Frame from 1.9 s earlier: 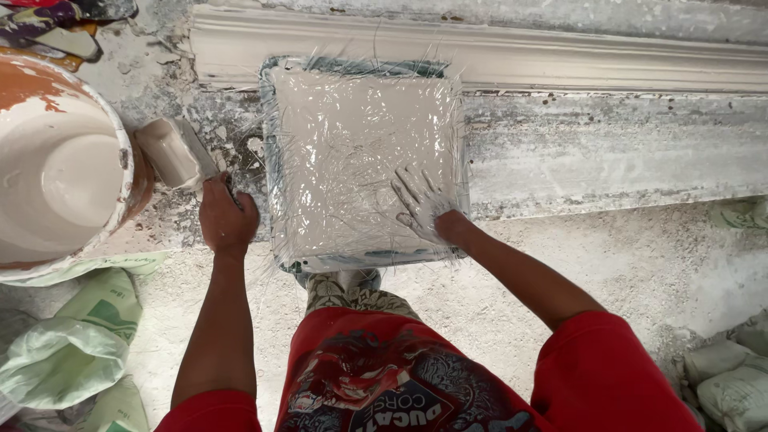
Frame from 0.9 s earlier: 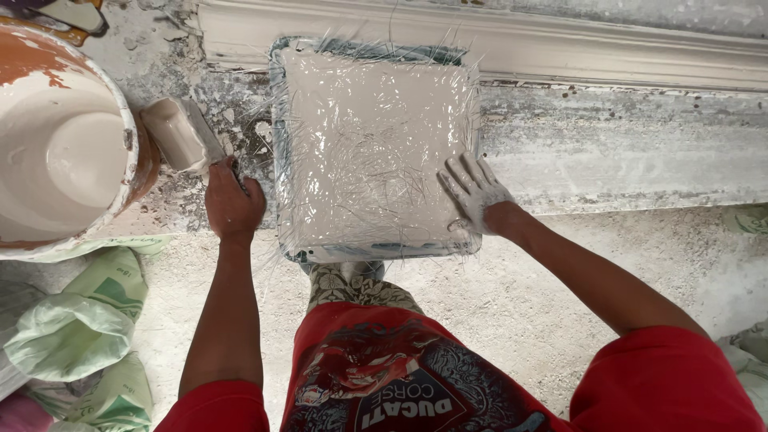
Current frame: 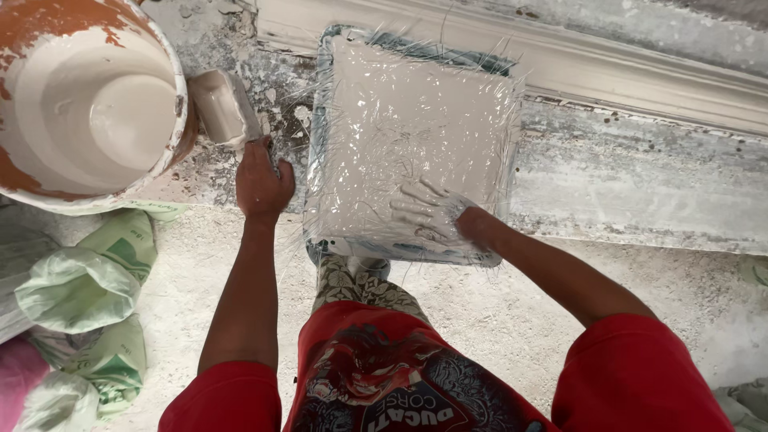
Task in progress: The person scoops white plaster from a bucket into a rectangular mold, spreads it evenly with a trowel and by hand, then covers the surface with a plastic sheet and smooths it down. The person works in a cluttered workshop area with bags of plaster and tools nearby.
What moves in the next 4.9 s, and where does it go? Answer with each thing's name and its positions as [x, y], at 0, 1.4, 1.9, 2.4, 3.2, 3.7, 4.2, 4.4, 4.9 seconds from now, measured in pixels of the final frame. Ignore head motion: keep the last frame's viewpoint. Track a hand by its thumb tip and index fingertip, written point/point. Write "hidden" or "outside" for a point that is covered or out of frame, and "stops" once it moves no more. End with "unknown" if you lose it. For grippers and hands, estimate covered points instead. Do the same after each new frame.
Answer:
right hand: [416, 230]/[395, 209] [353, 223]/[336, 199] [329, 186]/[334, 149] [328, 149]/[351, 126] [405, 155]/[434, 124] [377, 176]/[397, 139] [395, 195]/[412, 158] [388, 172]/[413, 140] [391, 230]/[401, 192]

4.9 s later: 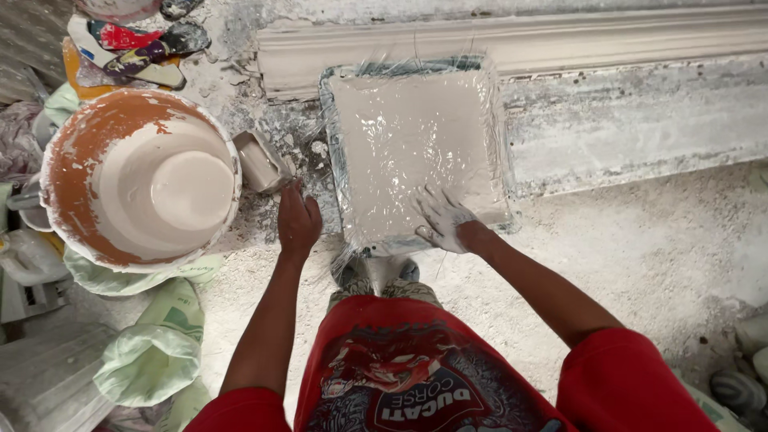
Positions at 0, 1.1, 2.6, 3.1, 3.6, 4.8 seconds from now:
purple-handled scraper: [156, 50] [156, 50] [152, 50] [166, 40] hidden [338, 151]
left hand: [307, 195]/[299, 177] [316, 98]/[315, 63] [135, 63]/[131, 58] [150, 40]/[146, 31] [302, 77]/[296, 55] [323, 143]/[334, 138]
right hand: [416, 227]/[415, 193] [375, 137]/[368, 128] [412, 144]/[402, 141] [406, 162]/[402, 149] [388, 130]/[376, 127] [349, 141]/[335, 114]

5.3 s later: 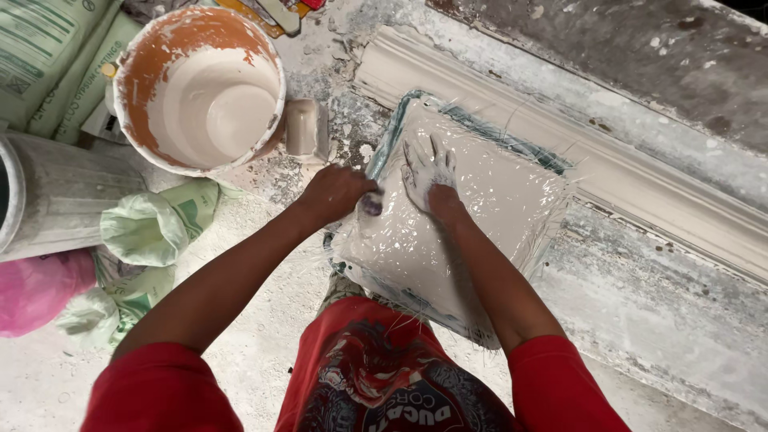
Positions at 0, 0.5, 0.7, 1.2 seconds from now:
purple-handled scraper: [371, 202] [352, 227] [351, 192] [335, 256]
left hand: [364, 188]/[383, 188] [349, 212]/[367, 212] [347, 191]/[365, 179] [337, 239]/[352, 238]
right hand: [402, 166]/[405, 135] [404, 184]/[398, 147] [389, 202]/[376, 167] [408, 224]/[400, 196]

